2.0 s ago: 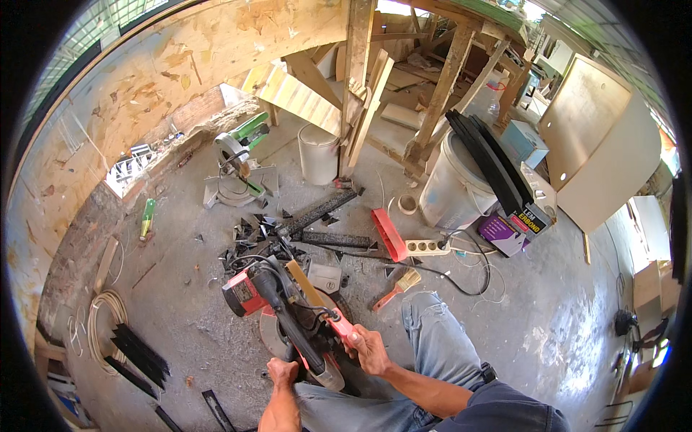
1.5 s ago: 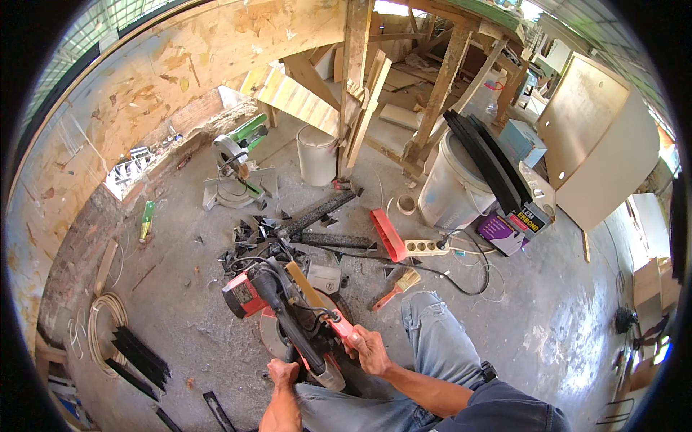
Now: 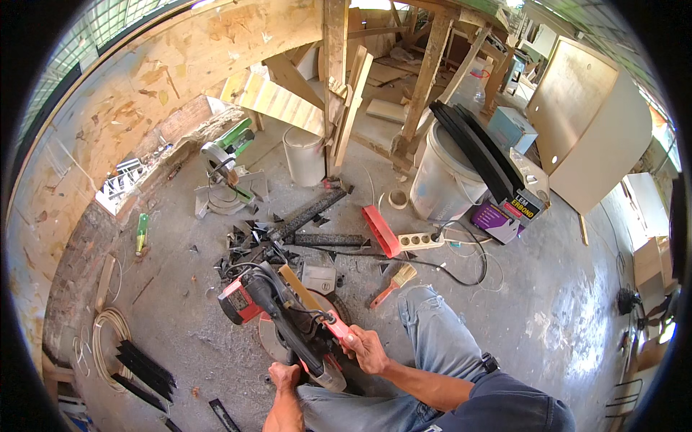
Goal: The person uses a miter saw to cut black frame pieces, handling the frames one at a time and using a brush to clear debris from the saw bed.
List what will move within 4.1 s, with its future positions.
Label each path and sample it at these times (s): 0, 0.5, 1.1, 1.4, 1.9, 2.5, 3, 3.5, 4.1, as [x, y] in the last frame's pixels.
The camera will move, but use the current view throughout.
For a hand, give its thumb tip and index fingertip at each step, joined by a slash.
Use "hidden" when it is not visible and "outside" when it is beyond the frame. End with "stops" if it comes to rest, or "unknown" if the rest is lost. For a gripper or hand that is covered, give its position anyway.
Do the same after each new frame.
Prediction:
red and black miter saw: [294, 324] [295, 324] [295, 325] [294, 325] [296, 324] [302, 325] [304, 327] [311, 327] [309, 331]
black mitered frame piece: hidden hidden hidden hidden hidden hidden [290, 393] [286, 404] [286, 410]
right hand: [348, 334]/[346, 345] [347, 335]/[348, 345] [347, 335]/[348, 346] [348, 336]/[346, 346] [349, 337]/[348, 347] [349, 344]/[348, 348] [341, 349]/[341, 338] [339, 351]/[342, 340] [335, 348]/[344, 341]

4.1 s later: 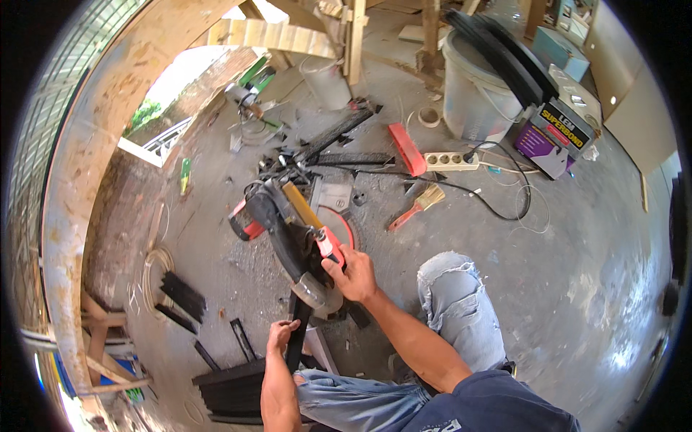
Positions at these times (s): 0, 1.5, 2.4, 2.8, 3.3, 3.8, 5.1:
red and black miter saw: [298, 242] [301, 252] [305, 226] stops
black mitered frame piece: [296, 333] [259, 342] [246, 324] [239, 331] [230, 327] [232, 330] [212, 353]
left hand: [298, 322]/[294, 325] [261, 346]/[257, 347] [250, 337]/[244, 333] [244, 342]/[239, 335] [237, 338]/[237, 334] [239, 338]/[237, 333] [214, 358]/[217, 352]
right hand: [324, 262]/[340, 258] [281, 150]/[291, 163] [340, 207]/[347, 205] [324, 226]/[330, 217] [361, 206]/[363, 205] [344, 168]/[344, 168] [408, 181]/[419, 184]

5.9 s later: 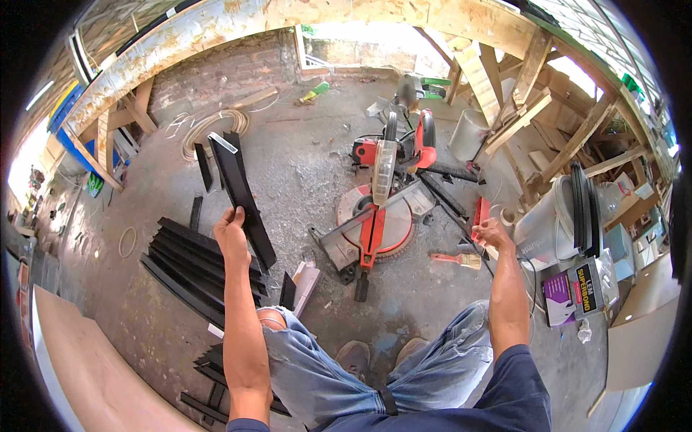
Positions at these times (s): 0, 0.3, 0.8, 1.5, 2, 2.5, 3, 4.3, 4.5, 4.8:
black mitered frame piece: [242, 202] [246, 202] [231, 211] [220, 209] [224, 206] [221, 209] [224, 208] [209, 211] [200, 208] [184, 209]
left hand: [239, 208]/[246, 208] [240, 205]/[243, 204] [222, 210]/[226, 210] [204, 204]/[209, 203] [208, 202]/[212, 200] [204, 205]/[207, 202] [207, 205]/[211, 202] [193, 201]/[197, 199] [185, 199]/[187, 197] [178, 216]/[172, 213]
right hand: [474, 227]/[477, 235] [477, 228]/[481, 234] [455, 207]/[461, 215] [458, 194]/[463, 200] [429, 180]/[438, 183] [415, 162]/[419, 165] [411, 163]/[418, 162] [447, 205]/[443, 201] [449, 204]/[446, 200] [443, 205]/[448, 204]

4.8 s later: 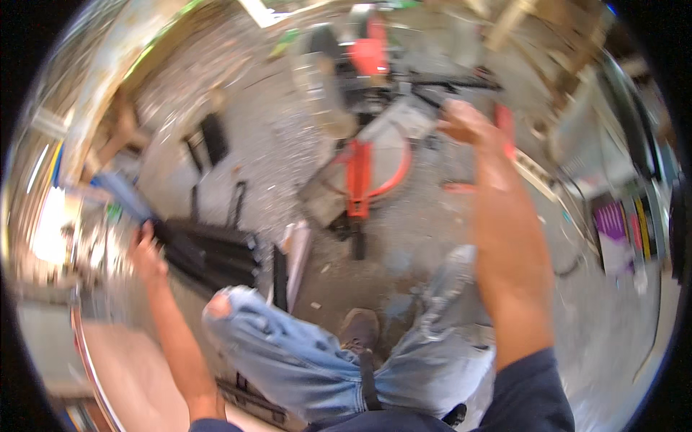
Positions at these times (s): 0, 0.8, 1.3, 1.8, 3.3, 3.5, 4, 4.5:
black mitered frame piece: [146, 216] [246, 378] [254, 373] [254, 373] [254, 373] [254, 373] hidden hidden
black frame piece: hidden [216, 396] [216, 396] [241, 396] [149, 415] [147, 404] [121, 360] [127, 277]
left hand: [146, 223]/[146, 220] [244, 374]/[247, 383] [254, 373]/[257, 377] [263, 391]/[261, 402] [158, 415]/[158, 414] [154, 404]/[155, 402] [129, 354]/[123, 353] [138, 264]/[129, 263]
right hand: [443, 124]/[451, 121] [483, 125]/[492, 128] [486, 124]/[498, 127] [489, 123]/[499, 129] [477, 125]/[490, 134] [484, 127]/[493, 134] [462, 122]/[471, 126] [452, 110]/[453, 108]

